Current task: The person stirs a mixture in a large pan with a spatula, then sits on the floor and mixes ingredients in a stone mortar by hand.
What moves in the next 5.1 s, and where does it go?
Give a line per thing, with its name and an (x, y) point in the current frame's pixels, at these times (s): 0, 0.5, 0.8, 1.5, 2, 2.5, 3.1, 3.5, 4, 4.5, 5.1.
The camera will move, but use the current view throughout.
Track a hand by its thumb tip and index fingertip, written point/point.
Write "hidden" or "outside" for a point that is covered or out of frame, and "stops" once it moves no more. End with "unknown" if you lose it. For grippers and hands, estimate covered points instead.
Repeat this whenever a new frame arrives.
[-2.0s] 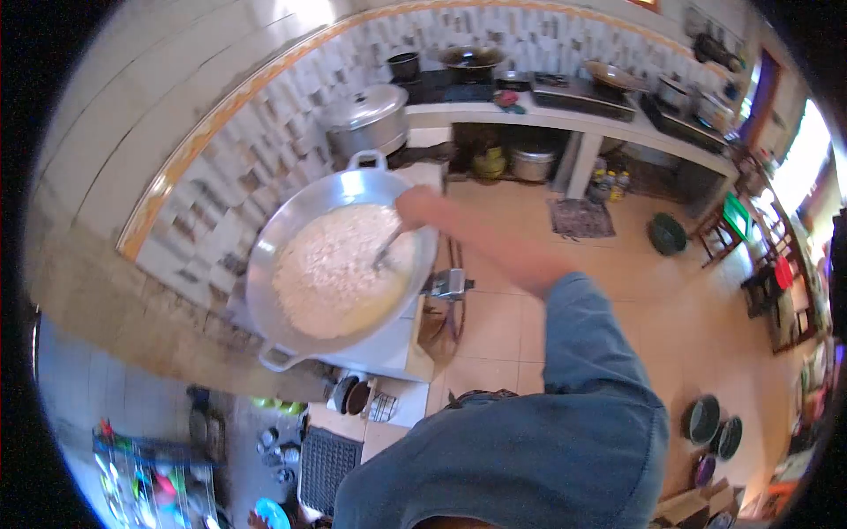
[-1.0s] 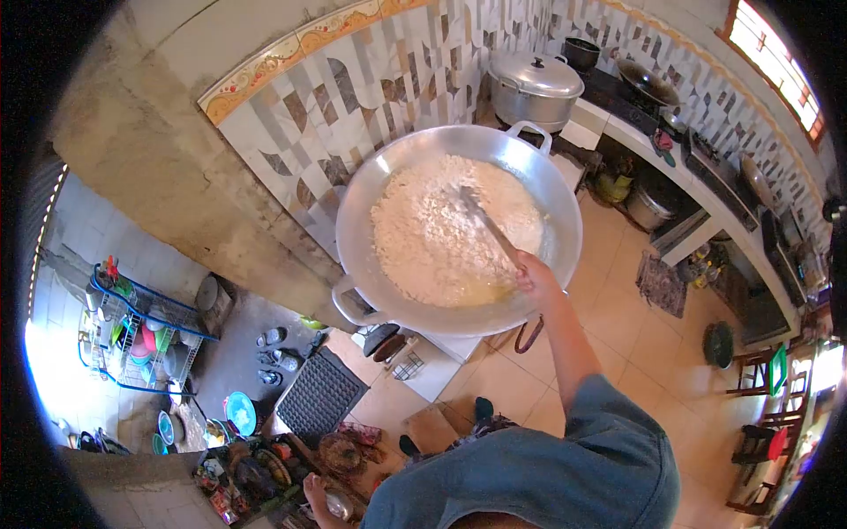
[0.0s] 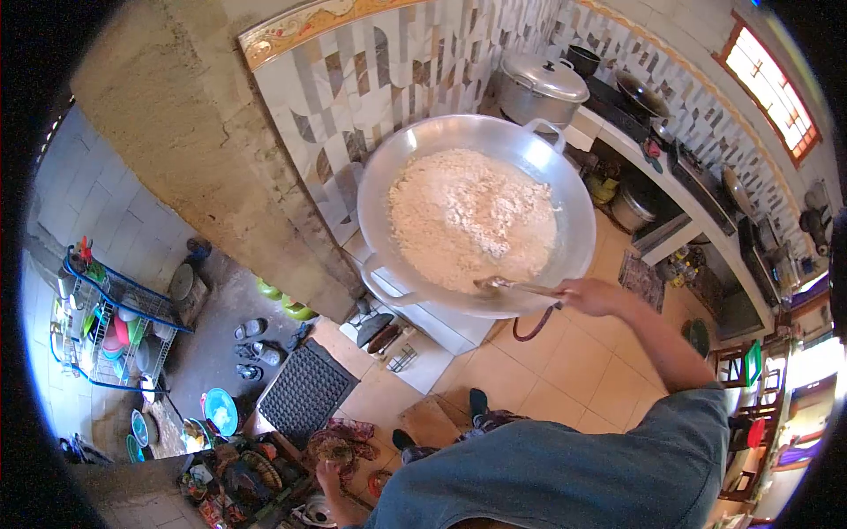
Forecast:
long metal spatula with wooden handle: (520, 286) (482, 206) (532, 207) (516, 286) (428, 209) (514, 200) (537, 248) (513, 286) (429, 195) (513, 173) (557, 217)
left hand: (324, 458)/(326, 454) (362, 493)/(363, 492) (357, 488)/(358, 486) (366, 479)/(367, 477) (363, 498)/(364, 497) (371, 497)/(371, 497) (382, 467)/(380, 465) (378, 476)/(381, 475) (382, 500)/(386, 501) (343, 485)/(347, 485) (375, 476)/(379, 476)
right hand: (563, 298)/(555, 290) (496, 221)/(491, 221) (545, 232)/(542, 228) (582, 296)/(572, 289) (417, 220)/(424, 217) (520, 224)/(516, 223) (575, 268)/(567, 259) (574, 291)/(560, 287) (434, 217)/(437, 212) (529, 193)/(524, 191) (576, 231)/(572, 218)

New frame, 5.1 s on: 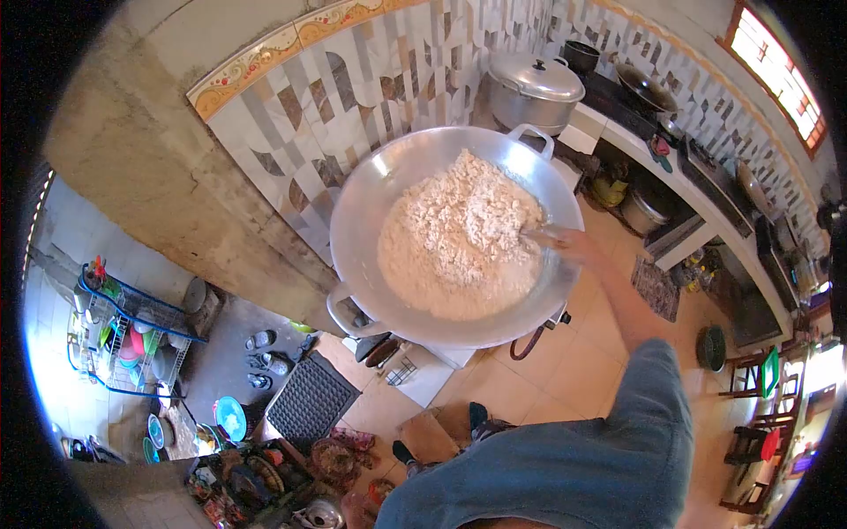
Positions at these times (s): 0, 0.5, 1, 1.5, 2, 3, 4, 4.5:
long metal spatula with wooden handle: (537, 235) (476, 235) (519, 302) (464, 218) (494, 243) (466, 277) (489, 289) (515, 268)
left hand: (357, 488)/(361, 489) (363, 486)/(368, 487) (340, 469)/(348, 468) (362, 505)/(369, 506) (364, 492)/(357, 490) (351, 485)/(355, 485) (379, 496)/(375, 493) (365, 493)/(368, 491)
right hand: (559, 250)/(555, 235) (518, 254)/(507, 246) (546, 320)/(541, 304) (478, 234)/(478, 244) (507, 266)/(506, 266) (481, 290)/(480, 277) (513, 302)/(507, 291) (538, 281)/(531, 267)

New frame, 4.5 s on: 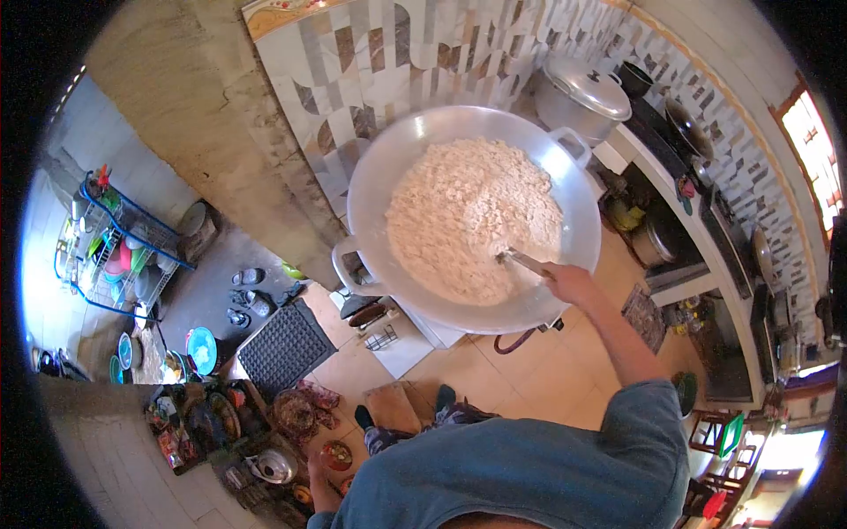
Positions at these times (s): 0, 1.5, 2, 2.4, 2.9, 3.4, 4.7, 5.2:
long metal spatula with wooden handle: (528, 263) (518, 293) (491, 200) (527, 269) (499, 343) (499, 343) hidden hidden
left hand: (324, 454)/(327, 453) (323, 441)/(323, 438) (335, 482)/(336, 479) (336, 462)/(336, 461) (368, 483)/(366, 482) (361, 506)/(360, 504) (303, 488)/(309, 489) (318, 474)/(322, 470)
right hand: (548, 282)/(545, 267) (553, 320)/(547, 303) (503, 218)/(498, 218) (558, 301)/(557, 285) (503, 272)/(510, 268) (278, 389)/(259, 383) (268, 441)/(284, 436) (277, 437)/(283, 431)

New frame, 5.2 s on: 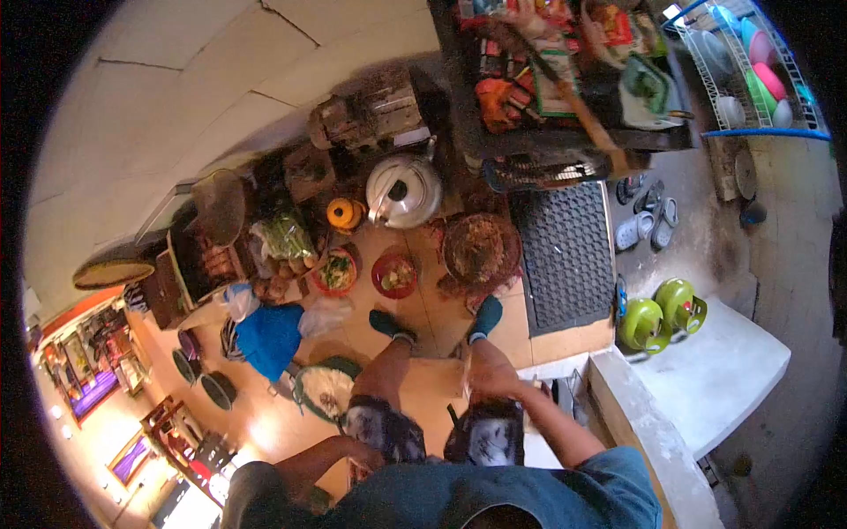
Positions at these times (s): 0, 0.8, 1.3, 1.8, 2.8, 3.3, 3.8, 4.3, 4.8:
stone pestle: hidden (475, 257) (475, 257) (494, 254) (477, 258) (477, 242) (467, 266) (471, 259) (479, 250)
left hand: (389, 451)/(393, 451) (351, 320)/(348, 303) (361, 359)/(360, 349) (320, 416)/(313, 413) (328, 399)/(315, 393) (324, 390)/(312, 384) (321, 388)/(308, 380) (315, 382)/(305, 376) (315, 379)/(303, 372)
right hand: (465, 377)/(471, 378) (483, 253)/(486, 241) (482, 257)/(490, 250) (492, 258)/(499, 249) (475, 255)/(479, 245) (475, 242)/(482, 231) (469, 261)/(473, 248) (467, 256)/(473, 242) (475, 252)/(479, 237)

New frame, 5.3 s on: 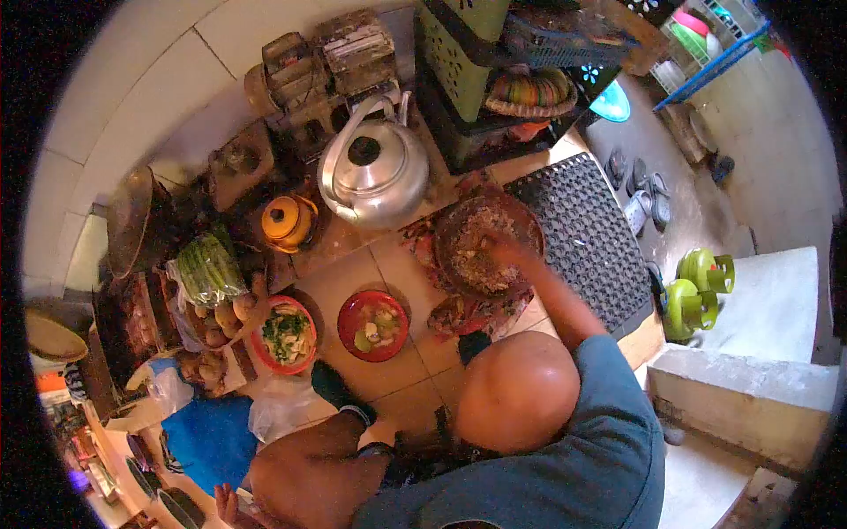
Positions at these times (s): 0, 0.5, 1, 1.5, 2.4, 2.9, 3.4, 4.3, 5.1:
stone pestle: (487, 245) (491, 242) (493, 233) (478, 260) (476, 252) (481, 253) (482, 248) hidden hidden
left hand: (247, 507)/(226, 492) (241, 511)/(222, 495) (248, 509)/(228, 492) (245, 499)/(224, 484) (244, 510)/(226, 494) (239, 504)/(223, 489) (240, 503)/(224, 486) (255, 500)/(236, 486) (256, 523)/(239, 518)
right hand: (482, 248)/(481, 226) (486, 239)/(486, 222) (480, 239)/(481, 222) (475, 253)/(475, 234) (472, 250)/(477, 231) (473, 254)/(478, 229) (478, 245)/(483, 230) (472, 234)/(476, 219) (394, 264)/(395, 243)

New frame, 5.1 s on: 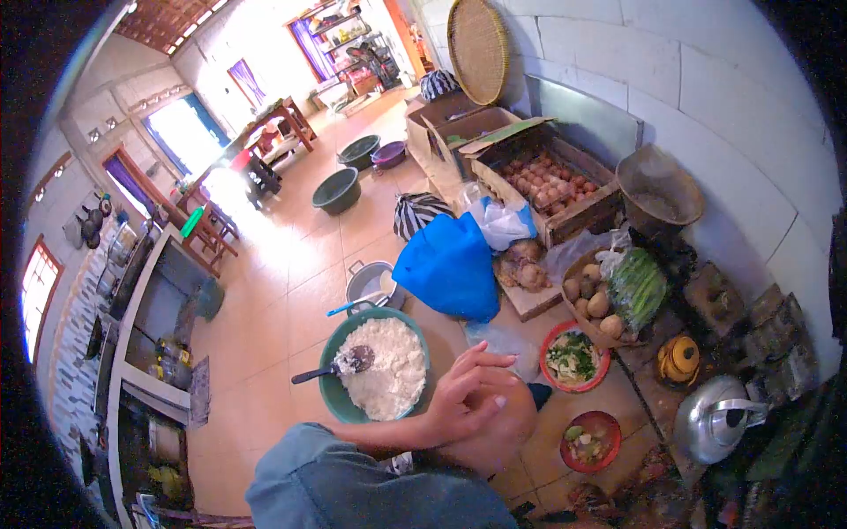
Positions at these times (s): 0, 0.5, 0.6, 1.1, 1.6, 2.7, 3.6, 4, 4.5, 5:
stone pestle: hidden hidden hidden outside (639, 525) (636, 518) outside (628, 516) (621, 524) (634, 518)
round stone mortar: (658, 517) (658, 517) (658, 518) (661, 518) (647, 516) (635, 517) (644, 519) stops
red patterned cloth: (608, 514) (608, 514) (608, 514) (613, 527) (586, 519) outside (652, 465) stops
left hand: (502, 400)/(510, 384) (501, 395)/(500, 374) (518, 404)/(520, 378) (627, 497)/(630, 487) (607, 497)/(619, 484) (594, 498)/(599, 485) stops
right hand: (650, 456)/(662, 451) outside outside outside (629, 525)/(636, 524) (639, 511)/(650, 508) (607, 523)/(624, 518) (631, 511)/(648, 507) (614, 520)/(630, 516) (629, 513)/(643, 509)

